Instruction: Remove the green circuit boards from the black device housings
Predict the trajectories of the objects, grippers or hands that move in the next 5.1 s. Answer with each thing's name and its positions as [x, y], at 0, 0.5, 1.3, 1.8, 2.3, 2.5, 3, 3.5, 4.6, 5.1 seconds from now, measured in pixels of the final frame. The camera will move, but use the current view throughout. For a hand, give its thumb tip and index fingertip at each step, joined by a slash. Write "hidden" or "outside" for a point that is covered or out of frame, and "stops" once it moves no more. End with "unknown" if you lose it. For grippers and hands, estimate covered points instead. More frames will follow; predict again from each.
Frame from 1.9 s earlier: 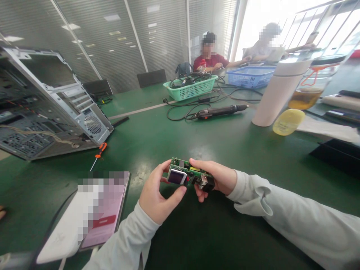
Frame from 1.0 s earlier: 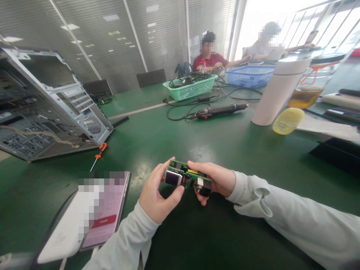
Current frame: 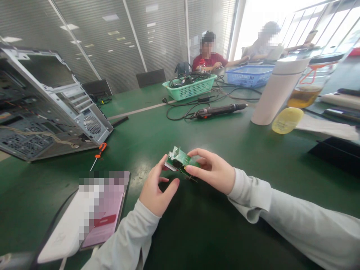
green circuit board with display: [182, 163] [236, 146] hidden hidden [279, 145] [190, 161] [183, 174] [184, 165] [186, 190] [187, 180]
black device housing: [338, 156] [338, 156] [338, 156] [296, 152] [278, 150] [192, 163] [185, 177] [191, 176] [190, 190] [194, 177]
left hand: [176, 178]/[167, 156] [171, 179]/[170, 160] [171, 178]/[172, 161] [171, 178]/[173, 162] [171, 177]/[174, 163] [156, 167]/[168, 159] [165, 170]/[174, 170] [177, 179]/[173, 161] [159, 172]/[174, 174] [170, 178]/[175, 168]
right hand: [182, 169]/[186, 161] [237, 150]/[242, 138] unknown

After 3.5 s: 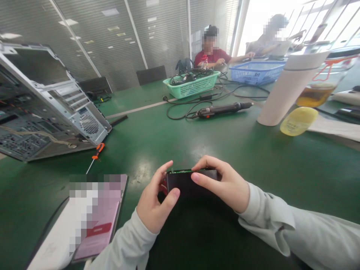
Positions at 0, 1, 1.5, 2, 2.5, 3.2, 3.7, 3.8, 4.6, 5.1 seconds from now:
green circuit board with display: [186, 171] [188, 200] [188, 188] [188, 177] [190, 177] [190, 178] [190, 180] [190, 180] [189, 180] [188, 182]
black device housing: [192, 184] [192, 199] [196, 184] [192, 180] [193, 181] [193, 182] [193, 182] [193, 182] [195, 187] [195, 189]
left hand: [178, 187]/[173, 166] [158, 180]/[174, 180] [169, 188]/[175, 175] [177, 189]/[174, 170] [176, 185]/[176, 173] [175, 184]/[174, 176] [176, 183]/[174, 178] [175, 183]/[174, 178] [173, 181]/[173, 176] [183, 190]/[181, 177]
right hand: [190, 175]/[195, 175] [188, 177]/[183, 200] [193, 164]/[187, 176] [188, 187]/[190, 168] [187, 189]/[190, 170] [187, 189]/[189, 171] [187, 190]/[189, 173] [187, 191]/[189, 173] [187, 192]/[189, 178] [187, 193]/[189, 178]

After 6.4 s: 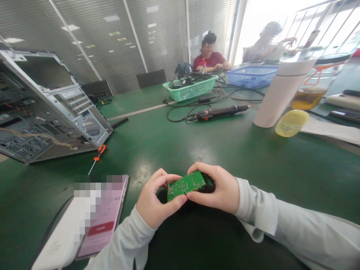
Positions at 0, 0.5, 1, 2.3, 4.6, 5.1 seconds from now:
green circuit board with display: [186, 184] [181, 181] [166, 169] [153, 170] [174, 183] [182, 178]
black device housing: [194, 192] [192, 195] [191, 196] [194, 169] outside outside
left hand: [183, 193]/[181, 181] [175, 183]/[175, 180] [157, 167]/[162, 168] [151, 170]/[165, 174] [166, 176]/[176, 181] [162, 169]/[175, 171]
right hand: [188, 194]/[190, 181] [186, 195]/[185, 168] [186, 193]/[185, 171] [195, 157]/[184, 184] [211, 176]/[202, 154] [183, 173]/[190, 174]

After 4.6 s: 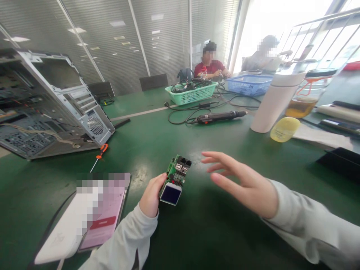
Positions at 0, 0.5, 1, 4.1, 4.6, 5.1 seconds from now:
green circuit board with display: [175, 180] [183, 176] [186, 184] outside outside [328, 148]
black device housing: [341, 164] [341, 164] [341, 164] outside [358, 171] [323, 156]
left hand: [168, 173]/[177, 179] [165, 166]/[176, 169] [172, 175]/[178, 168] unknown
right hand: [210, 172]/[202, 153] [184, 170]/[190, 173] [191, 166]/[189, 180] outside [358, 176]/outside [324, 166]/[318, 146]

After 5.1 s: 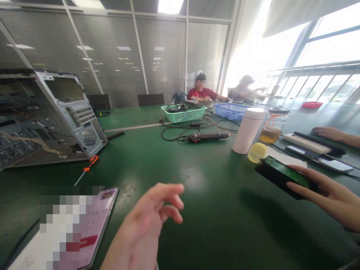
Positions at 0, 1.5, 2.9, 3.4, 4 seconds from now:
green circuit board with display: [288, 172] hidden [181, 188] stops
black device housing: [285, 178] [179, 193] [183, 186] [184, 187] [181, 195]
right hand: [285, 186]/[282, 170] [182, 181]/[183, 189] [183, 192]/[182, 178] [182, 195]/[182, 180] [183, 186]/[187, 192]

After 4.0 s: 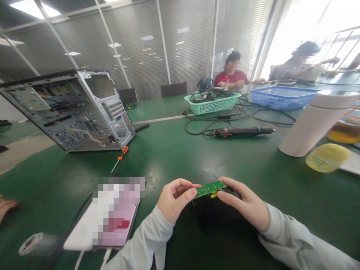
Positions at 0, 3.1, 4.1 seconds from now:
green circuit board with display: [209, 190] [186, 182] [203, 192]
black device housing: [213, 202] outside outside
left hand: [197, 189]/[194, 189] [181, 180]/[195, 187] [204, 199]/[198, 180]
right hand: [214, 190]/[217, 196] [296, 205]/[283, 178] [205, 202]/[205, 188]

